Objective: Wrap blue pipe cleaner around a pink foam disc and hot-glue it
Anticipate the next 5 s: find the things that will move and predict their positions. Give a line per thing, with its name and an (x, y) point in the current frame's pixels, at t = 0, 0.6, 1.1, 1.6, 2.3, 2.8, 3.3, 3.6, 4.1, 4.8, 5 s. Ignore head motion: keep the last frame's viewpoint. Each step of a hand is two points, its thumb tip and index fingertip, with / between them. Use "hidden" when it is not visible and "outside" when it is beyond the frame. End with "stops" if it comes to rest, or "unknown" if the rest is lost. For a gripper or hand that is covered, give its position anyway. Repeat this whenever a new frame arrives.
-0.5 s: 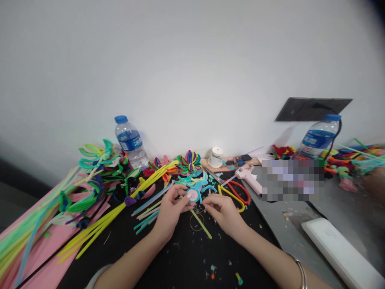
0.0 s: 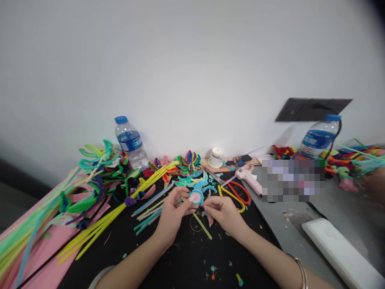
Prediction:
pink foam disc wrapped with blue pipe cleaner: (196, 197) (197, 197) (199, 199) (200, 199) (201, 198) (203, 193) stops
right hand: (202, 208)/(203, 212) (203, 207)/(204, 212) (201, 206)/(204, 212) (202, 204)/(204, 211) (204, 202)/(205, 205) (206, 196)/(208, 200) (209, 194)/(212, 197) stops

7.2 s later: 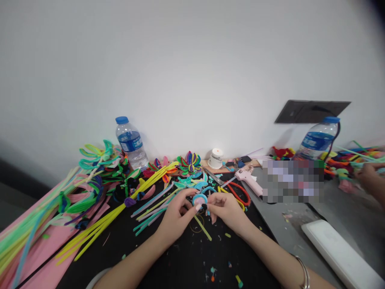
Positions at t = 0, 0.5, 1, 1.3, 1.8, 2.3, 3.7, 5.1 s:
pink foam disc wrapped with blue pipe cleaner: (200, 201) (199, 212) (196, 209) (196, 207) (202, 220) (202, 217) (201, 215) (205, 229)
left hand: (198, 205)/(198, 193) (200, 211)/(207, 212) (198, 207)/(199, 206) (199, 205)/(198, 202) (205, 218)/(204, 215) (206, 215)/(203, 209) (203, 212)/(200, 208) (209, 223)/(204, 217)
right hand: (204, 206)/(207, 207) (206, 215)/(208, 218) (206, 209)/(206, 210) (210, 203)/(214, 208) (211, 199)/(217, 207) (213, 195)/(220, 204) (215, 193)/(221, 202) (207, 211)/(207, 205)

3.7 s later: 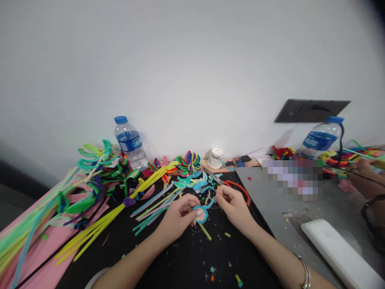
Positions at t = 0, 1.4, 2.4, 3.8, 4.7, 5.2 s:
pink foam disc wrapped with blue pipe cleaner: (200, 214) (205, 229) (206, 231) (202, 219) (197, 206) (196, 204)
left hand: (202, 211)/(200, 207) (209, 223)/(204, 217) (210, 227)/(206, 218) (206, 214)/(201, 209) (199, 200)/(194, 197) (197, 200)/(192, 196)
right hand: (215, 193)/(220, 202) (207, 211)/(207, 204) (206, 206)/(212, 205) (218, 191)/(221, 199) (249, 185)/(239, 175) unknown

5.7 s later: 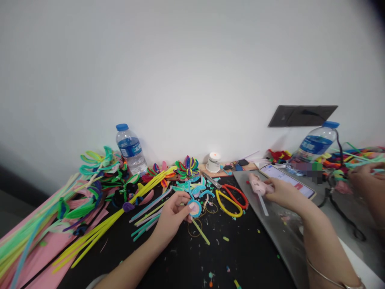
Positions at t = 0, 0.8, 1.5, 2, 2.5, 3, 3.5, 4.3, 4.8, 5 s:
pink foam disc wrapped with blue pipe cleaner: (194, 209) (195, 211) (195, 211) (194, 209) (194, 211) (197, 216) (198, 217) (198, 217) (199, 219) (200, 221)
left hand: (195, 204)/(190, 199) (196, 207)/(191, 203) (196, 207)/(191, 203) (194, 205)/(190, 201) (196, 206)/(191, 203) (199, 211)/(194, 207) (199, 211)/(194, 207) (199, 213)/(195, 208) (200, 214)/(196, 210) (201, 214)/(197, 212)

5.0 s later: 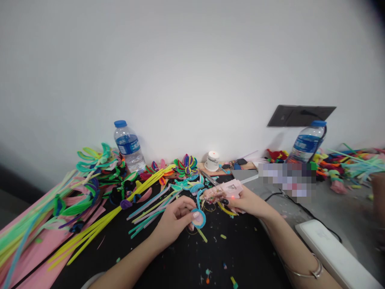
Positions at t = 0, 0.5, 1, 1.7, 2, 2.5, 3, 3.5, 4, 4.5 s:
pink foam disc wrapped with blue pipe cleaner: (198, 218) (195, 212) (195, 213) (202, 228) (196, 214) (193, 207) stops
pink hot glue gun: (225, 191) (234, 174) (238, 178) (246, 184) stops
left hand: (199, 212)/(195, 210) (197, 207)/(192, 204) (196, 208)/(193, 205) (203, 222)/(201, 221) (198, 210)/(194, 207) (194, 202)/(190, 199) stops
right hand: (224, 203)/(218, 200) (232, 181)/(230, 176) unknown

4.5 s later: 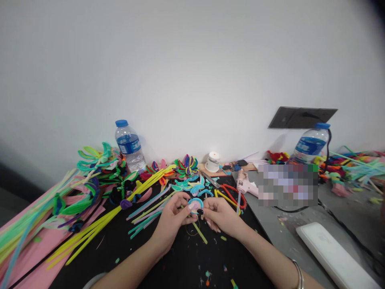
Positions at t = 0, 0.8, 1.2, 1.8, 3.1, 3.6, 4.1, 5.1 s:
pink foam disc wrapped with blue pipe cleaner: (194, 206) (197, 206) (198, 209) (198, 208) (200, 224) (200, 224) (197, 217) (197, 216)
left hand: (194, 203)/(190, 199) (196, 205)/(192, 200) (196, 206)/(191, 200) (198, 208)/(192, 202) (202, 226)/(205, 223) (202, 222)/(204, 221) (199, 215)/(197, 210) (198, 213)/(196, 207)
right hand: (200, 210)/(206, 216) (198, 212)/(208, 216) (200, 212)/(208, 215) (201, 214)/(207, 214) (205, 227)/(211, 227) (206, 225)/(211, 226) (207, 209)/(210, 212) (203, 214)/(209, 217)

